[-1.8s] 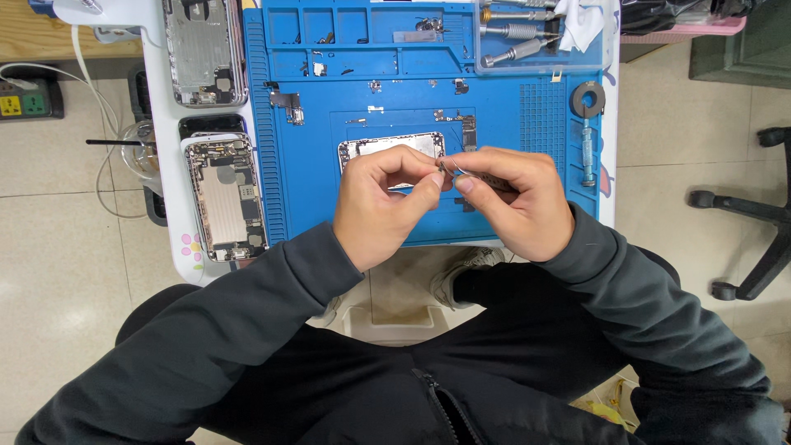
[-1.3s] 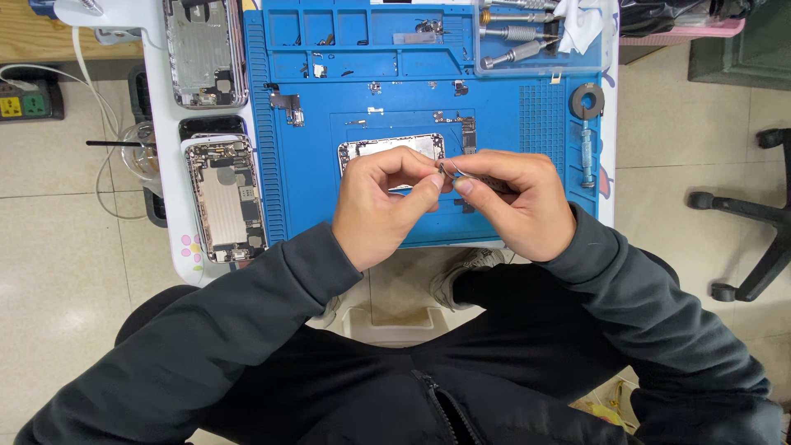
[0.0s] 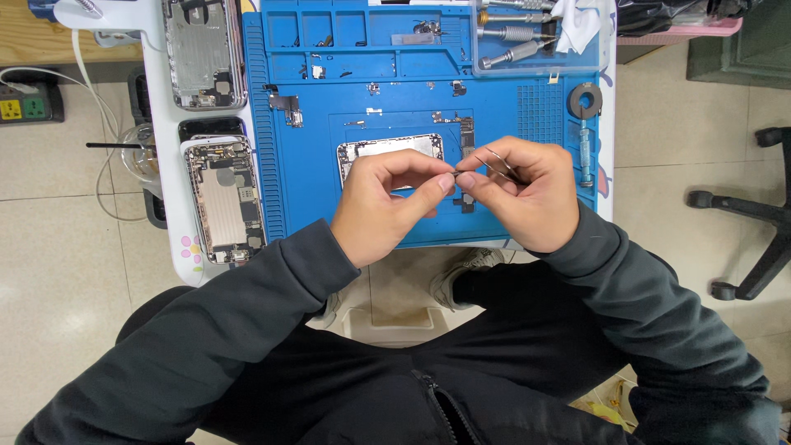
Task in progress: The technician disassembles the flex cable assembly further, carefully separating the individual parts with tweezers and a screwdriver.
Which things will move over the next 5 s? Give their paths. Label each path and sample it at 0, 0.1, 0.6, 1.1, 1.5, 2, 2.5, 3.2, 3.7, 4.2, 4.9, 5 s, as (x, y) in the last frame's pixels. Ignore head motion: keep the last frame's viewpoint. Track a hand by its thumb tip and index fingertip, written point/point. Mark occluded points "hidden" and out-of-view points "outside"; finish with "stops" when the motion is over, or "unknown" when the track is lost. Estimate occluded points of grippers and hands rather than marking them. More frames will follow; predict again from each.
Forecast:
metal tweezers: (504, 171) (508, 171) (510, 181) (498, 180) (507, 180) (503, 191) (490, 191) stops
left hand: (453, 180)/(456, 171) (455, 181)/(459, 170) (454, 179)/(459, 174) (442, 168)/(450, 169) (449, 172)/(455, 170) (454, 177)/(460, 175) (453, 177)/(462, 172) (442, 170)/(451, 174) stops

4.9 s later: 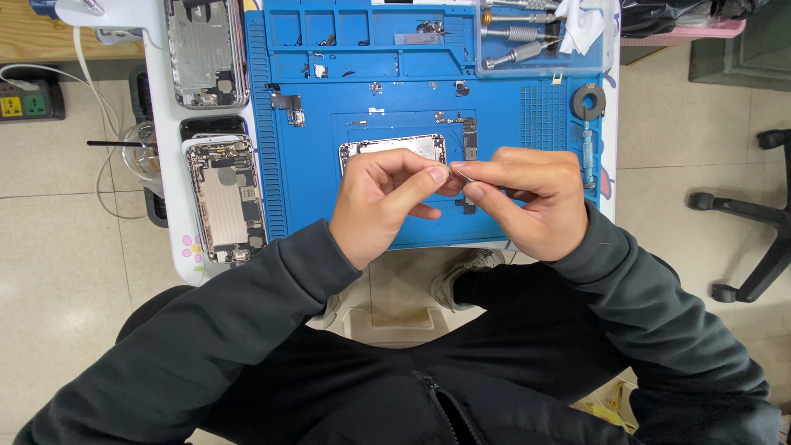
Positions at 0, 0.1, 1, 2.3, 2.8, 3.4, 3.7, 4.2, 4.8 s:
left hand: (445, 170)/(456, 174) (446, 171)/(455, 173) (445, 169)/(455, 173) (441, 165)/(446, 153) (440, 171)/(446, 154) (441, 169)/(447, 154) (439, 166)/(447, 156) stops
right hand: (464, 182)/(454, 173) (467, 181)/(456, 172) (466, 180)/(454, 172) (460, 175)/(446, 162) stops

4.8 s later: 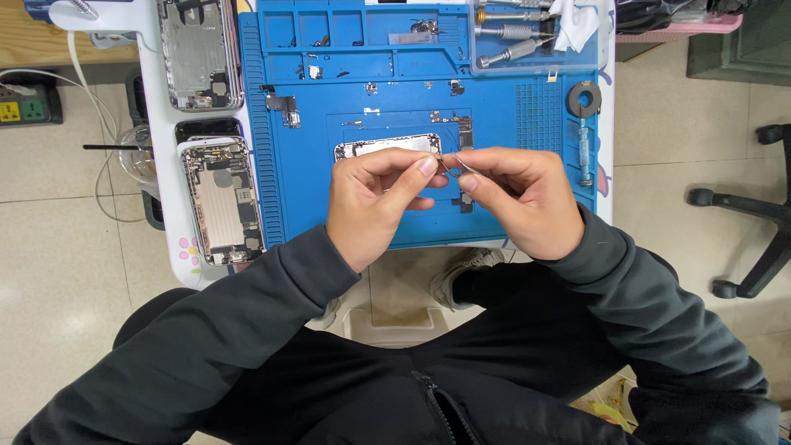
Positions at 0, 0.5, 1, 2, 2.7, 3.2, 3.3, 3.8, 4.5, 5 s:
small flex cable assembly: (440, 161) (438, 158) (441, 159) (448, 170) (454, 168) (454, 169) (454, 168) (452, 174) (452, 178) (445, 168)
left hand: (435, 162)/(444, 159) (433, 160)/(441, 153) (434, 163)/(444, 153) (448, 171)/(456, 162) (448, 173)/(449, 166) (444, 170)/(435, 183) (446, 168)/(442, 174) (447, 176)/(452, 173) (450, 183)/(458, 183) (442, 175)/(452, 171)
right hand: (455, 173)/(443, 157) (453, 175)/(437, 152) (453, 171)/(444, 149) (451, 170)/(447, 164) (466, 167)/(461, 163) (462, 168)/(457, 166) (460, 170)/(456, 166) (459, 174)/(456, 172) (457, 171)/(448, 162) (458, 168)/(437, 156)

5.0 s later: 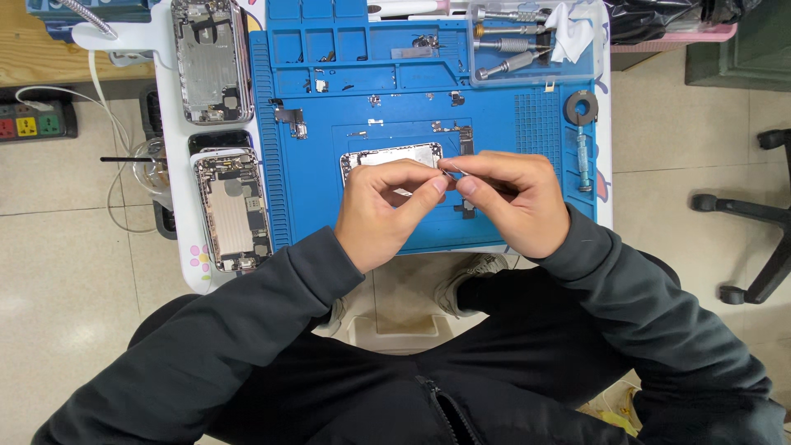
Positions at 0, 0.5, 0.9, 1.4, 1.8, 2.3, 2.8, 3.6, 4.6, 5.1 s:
left hand: (443, 182)/(453, 178) (443, 181)/(453, 176) (441, 179)/(450, 177) (440, 180)/(449, 177) (443, 182)/(456, 181) (443, 182)/(453, 181) (445, 184)/(456, 185) (450, 186)/(463, 192) (446, 181)/(464, 189) (441, 179)/(452, 187)
right hand: (458, 175)/(438, 163) (463, 183)/(444, 166) (458, 177)/(437, 160) (464, 186)/(441, 166) (469, 187)/(445, 168) (467, 189)/(442, 167) (464, 184)/(437, 163) (467, 184)/(440, 173) (467, 182)/(445, 169) (478, 168)/(452, 148)

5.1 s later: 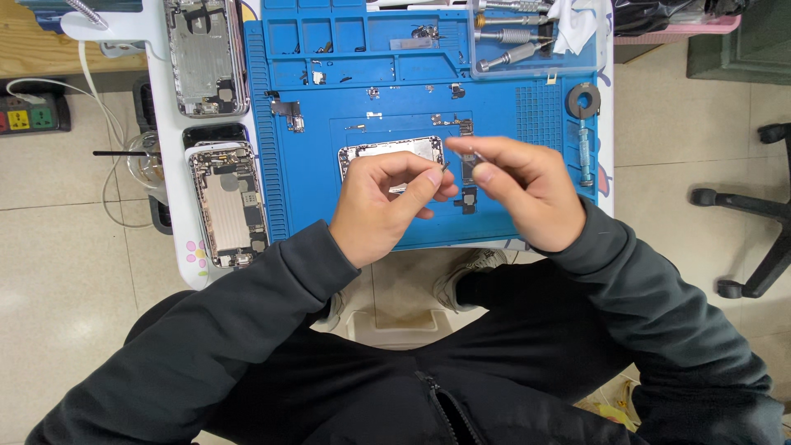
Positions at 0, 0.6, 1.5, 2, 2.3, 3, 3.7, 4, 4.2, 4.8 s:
metal tweezers: (496, 168) (577, 89) (549, 113) stops
small flex cable assembly: (442, 168) (440, 166) (441, 166) (440, 164) (440, 167) (439, 165) (444, 173) (443, 177) (445, 183) (450, 195)
small thin metal blade: hidden hidden hidden hidden (596, 101) (601, 95) (552, 94) (449, 177) (452, 185) (455, 196)
left hand: (441, 175)/(452, 183) (435, 168)/(444, 176) (435, 168)/(446, 179) (435, 168)/(445, 179) (436, 169)/(446, 180) (436, 170)/(445, 180) (438, 177)/(444, 192) (442, 184)/(450, 191) (444, 188)/(451, 196) (449, 203)/(457, 211)
right hand: (479, 164)/(453, 143) (570, 82)/(571, 82) (623, 80)/(619, 90) (596, 102)/(602, 108) (605, 104)/(603, 114) (614, 100)/(614, 92) (571, 80)/(574, 87) (471, 176)/(467, 176) (467, 190)/(471, 193) (458, 198)/(467, 211)

